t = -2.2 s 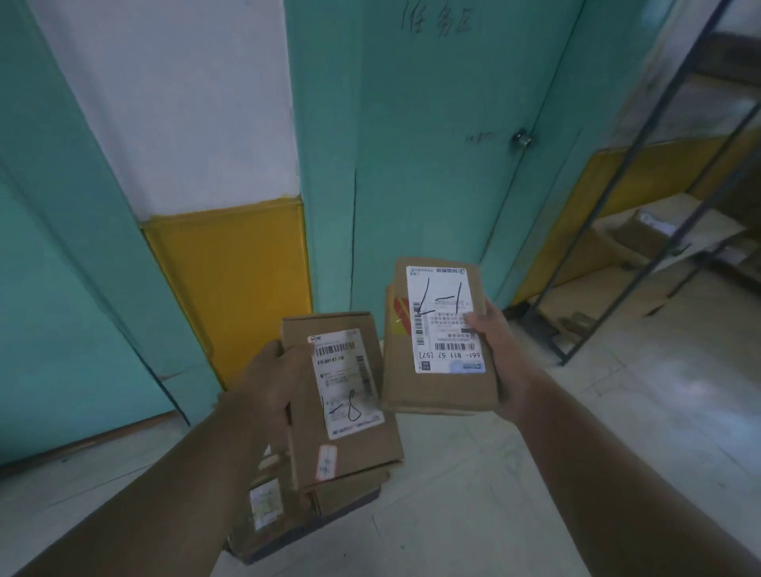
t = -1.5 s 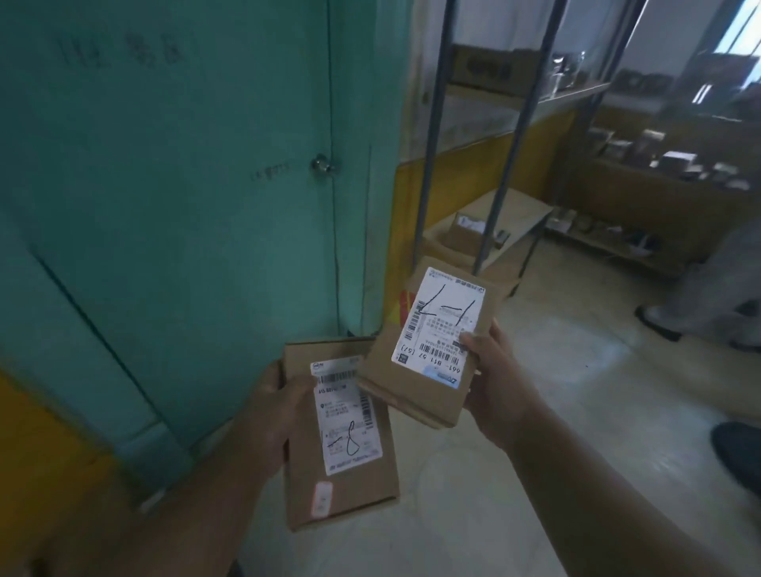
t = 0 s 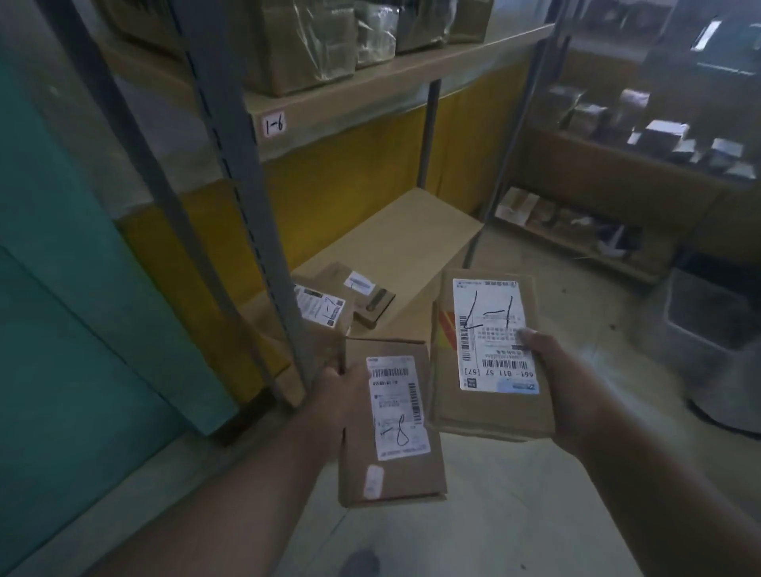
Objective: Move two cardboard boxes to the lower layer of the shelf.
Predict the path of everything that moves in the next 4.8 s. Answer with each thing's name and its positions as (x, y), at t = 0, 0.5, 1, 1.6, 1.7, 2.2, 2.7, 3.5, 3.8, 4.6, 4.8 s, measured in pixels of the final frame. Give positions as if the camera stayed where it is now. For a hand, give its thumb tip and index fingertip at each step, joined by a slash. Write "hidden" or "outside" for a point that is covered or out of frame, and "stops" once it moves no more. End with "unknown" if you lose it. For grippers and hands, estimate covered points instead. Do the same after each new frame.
flat cardboard box marked 1-8: (390, 420) (446, 330) (425, 304) (423, 305) (429, 303) (458, 296) (440, 374) (388, 400) (362, 370) (366, 383) (366, 383)
cardboard box with red and yellow tape: (491, 353) (499, 271) (450, 244) (386, 252) (386, 251) (389, 250) (389, 250) hidden hidden hidden hidden
left hand: (364, 363)/(363, 369) (426, 289)/(404, 294) (401, 279)/(387, 284) (397, 297)/(384, 297) (403, 295)/(393, 298) (433, 293)/(419, 289) (444, 420)/(433, 414) (392, 428)/(389, 426) (377, 415)/(363, 413) (393, 430)/(379, 431) (412, 469)/(398, 472)
right hand: (516, 334)/(498, 336) (518, 250)/(501, 257) (465, 226)/(455, 234) (391, 235)/(391, 247) (394, 234)/(393, 247) (436, 265)/(416, 255) (423, 332)/(414, 322) (401, 401)/(389, 387) (374, 369)/(368, 355) (373, 392)/(369, 383) (390, 433)/(382, 423)

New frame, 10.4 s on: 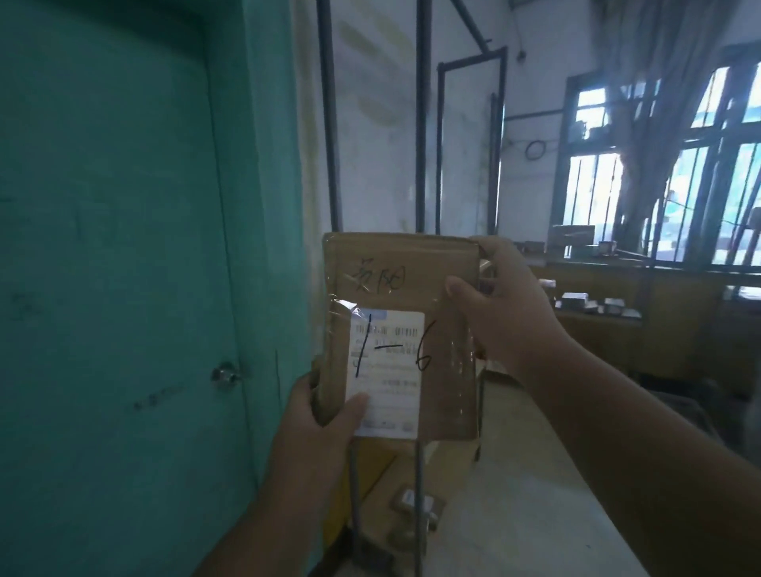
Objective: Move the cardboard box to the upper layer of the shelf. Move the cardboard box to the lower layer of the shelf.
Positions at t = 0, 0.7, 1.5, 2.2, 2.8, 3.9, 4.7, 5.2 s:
taped cardboard box marked 1-6: (401, 337) (546, 273) (511, 232) (466, 245) (467, 242) hidden hidden hidden
left hand: (365, 394)/(342, 373) (529, 299)/(518, 290) (508, 252)/(495, 246) (471, 236)/(464, 243) (473, 240)/(471, 237) (609, 351)/(615, 346) unknown
right hand: (448, 278)/(460, 250) (568, 243)/(574, 230) (522, 213)/(523, 206) (456, 227)/(448, 221) (454, 225)/(445, 220) (612, 279)/(596, 270) unknown

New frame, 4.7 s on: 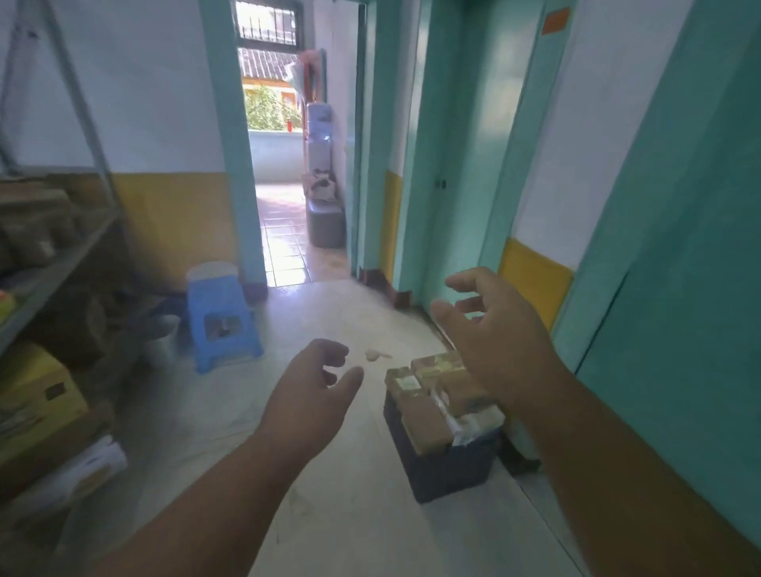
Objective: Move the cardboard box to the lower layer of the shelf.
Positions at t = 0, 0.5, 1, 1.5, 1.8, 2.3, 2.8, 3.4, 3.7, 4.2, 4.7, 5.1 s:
long cardboard box with blue lettering: (466, 390) (466, 390) (466, 390) (466, 390) (470, 385) (465, 365) (481, 292) (467, 245) (473, 240) (529, 297) (664, 398) outside
left hand: (358, 361)/(348, 347) (442, 282)/(439, 279) (456, 293)/(457, 292) (455, 363)/(456, 361) (457, 375)/(459, 368) (461, 347)/(455, 354) (465, 282)/(471, 285) (447, 239)/(452, 229) (439, 236)/(459, 220) (504, 286)/(513, 267) (591, 382)/(629, 383) outside
right hand: (435, 295)/(440, 277) (485, 243)/(492, 239) (486, 264)/(494, 263) (483, 363)/(487, 367) (474, 388)/(474, 392) (465, 361)/(470, 370) (475, 287)/(484, 288) (458, 245)/(485, 236) (465, 229)/(488, 229) (499, 274)/(566, 279) (655, 380)/(684, 390) outside

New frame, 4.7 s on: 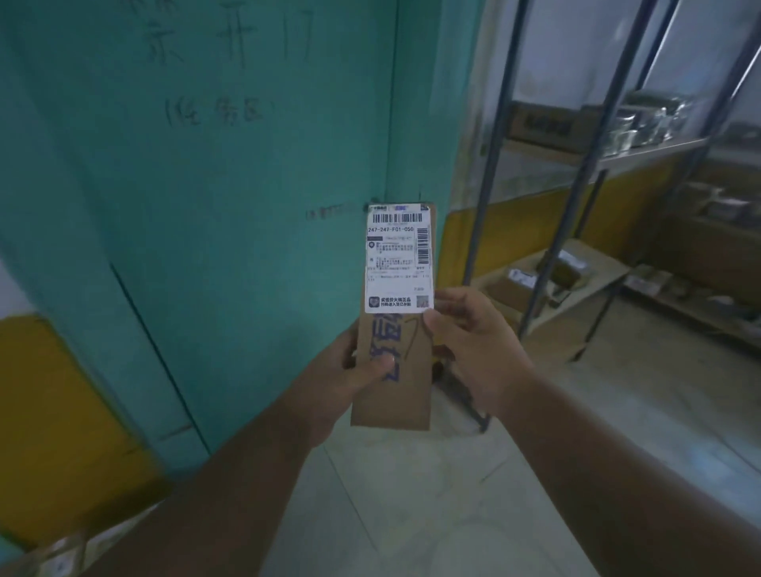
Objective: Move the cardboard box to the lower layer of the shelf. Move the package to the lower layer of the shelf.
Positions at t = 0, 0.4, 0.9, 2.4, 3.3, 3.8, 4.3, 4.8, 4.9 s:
long cardboard box with blue lettering: (396, 316) (532, 307) (672, 339) (648, 256) (584, 249) (582, 250) (582, 250) hidden hidden
left hand: (395, 362)/(392, 332) (522, 347)/(518, 304) (680, 360)/(679, 334) (678, 258)/(646, 247) (600, 247)/(583, 235) (614, 251)/(599, 247) (696, 322)/(681, 318) (721, 433)/(712, 444) (720, 458)/(714, 472)
right hand: (421, 312)/(427, 299) (574, 284)/(561, 294) (720, 314)/(706, 325) (654, 231)/(648, 227) (595, 237)/(589, 241) (618, 227)/(606, 225) (704, 261)/(681, 255) outside/(736, 346) (760, 367)/(733, 362)

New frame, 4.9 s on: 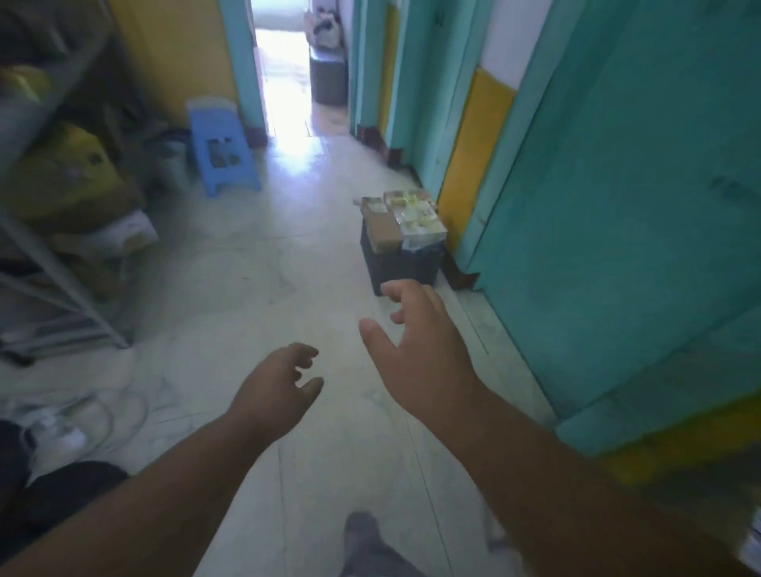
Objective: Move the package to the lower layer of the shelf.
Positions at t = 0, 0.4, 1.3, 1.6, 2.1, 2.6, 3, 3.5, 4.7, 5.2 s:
white package with yellowish tape: (421, 226) (421, 226) (421, 226) (421, 226) (421, 226) (423, 225) (437, 182) (430, 131) (450, 408) outside
left hand: (321, 380)/(316, 354) (266, 239)/(262, 226) (364, 134)/(367, 132) (388, 138)/(391, 141) (397, 195)/(398, 196) (413, 208)/(408, 211) (419, 173)/(420, 171) (416, 129)/(420, 127) (473, 350)/(483, 362) outside
right hand: (363, 315)/(379, 282) (285, 167)/(297, 153) (397, 92)/(407, 90) (412, 119)/(422, 117) (427, 195)/(435, 197) (441, 227)/(452, 233) (456, 176)/(469, 180) (442, 116)/(458, 117) (461, 456)/(480, 557) outside

